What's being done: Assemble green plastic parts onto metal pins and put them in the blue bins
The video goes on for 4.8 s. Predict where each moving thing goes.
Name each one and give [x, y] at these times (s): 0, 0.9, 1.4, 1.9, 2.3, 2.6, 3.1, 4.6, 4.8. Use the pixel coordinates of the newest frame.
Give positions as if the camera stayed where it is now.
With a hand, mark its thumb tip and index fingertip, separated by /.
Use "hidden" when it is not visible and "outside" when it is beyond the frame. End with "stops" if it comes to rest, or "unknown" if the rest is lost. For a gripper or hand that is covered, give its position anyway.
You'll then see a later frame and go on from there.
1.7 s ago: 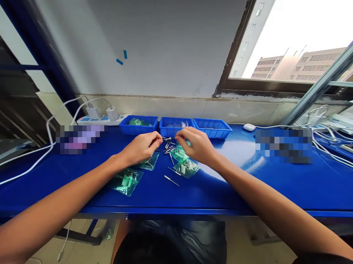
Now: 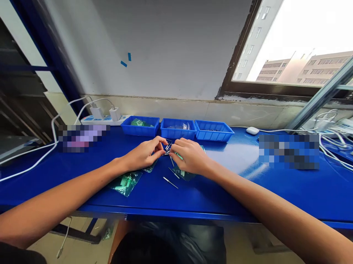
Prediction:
left hand: [166, 152]/[167, 147] [166, 151]/[166, 155] [166, 150]/[164, 156] [168, 153]/[167, 157] [167, 150]/[166, 156] [169, 153]/[166, 158] [167, 152]/[165, 158] [167, 148]/[162, 148] [167, 148]/[162, 147]
right hand: [171, 153]/[174, 156] [171, 150]/[172, 153] [172, 150]/[170, 148] [173, 147]/[174, 151] stops

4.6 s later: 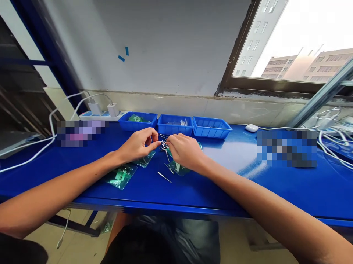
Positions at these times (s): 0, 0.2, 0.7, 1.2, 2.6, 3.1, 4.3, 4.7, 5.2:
left hand: [162, 143]/[157, 143] [161, 143]/[157, 142] [162, 144]/[159, 145] [162, 144]/[160, 145] [163, 153]/[161, 149] [158, 148]/[157, 150] [161, 146]/[161, 151] stops
right hand: [169, 143]/[169, 146] [168, 143]/[169, 146] [167, 144]/[167, 144] [167, 144]/[169, 147] [165, 150]/[165, 146] [169, 152]/[168, 149] [168, 145]/[169, 149] stops

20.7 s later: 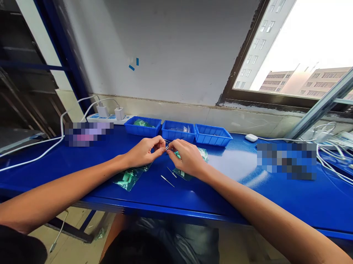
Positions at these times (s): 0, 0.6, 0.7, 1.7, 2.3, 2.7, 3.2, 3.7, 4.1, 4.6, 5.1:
left hand: [166, 150]/[163, 151] [166, 150]/[164, 151] [165, 151]/[166, 149] [162, 154]/[162, 155] [162, 150]/[162, 152] [162, 152]/[162, 149] [161, 154]/[162, 153] [160, 155]/[158, 155] [161, 152]/[158, 151] [159, 154]/[158, 153] [158, 156]/[156, 155]
right hand: [169, 151]/[169, 152] [166, 152]/[170, 153] [166, 152]/[170, 154] [166, 156]/[171, 156] [166, 153]/[170, 154] [166, 153]/[170, 154] [166, 155]/[170, 155] [166, 155]/[170, 156] [164, 155]/[168, 155] stops

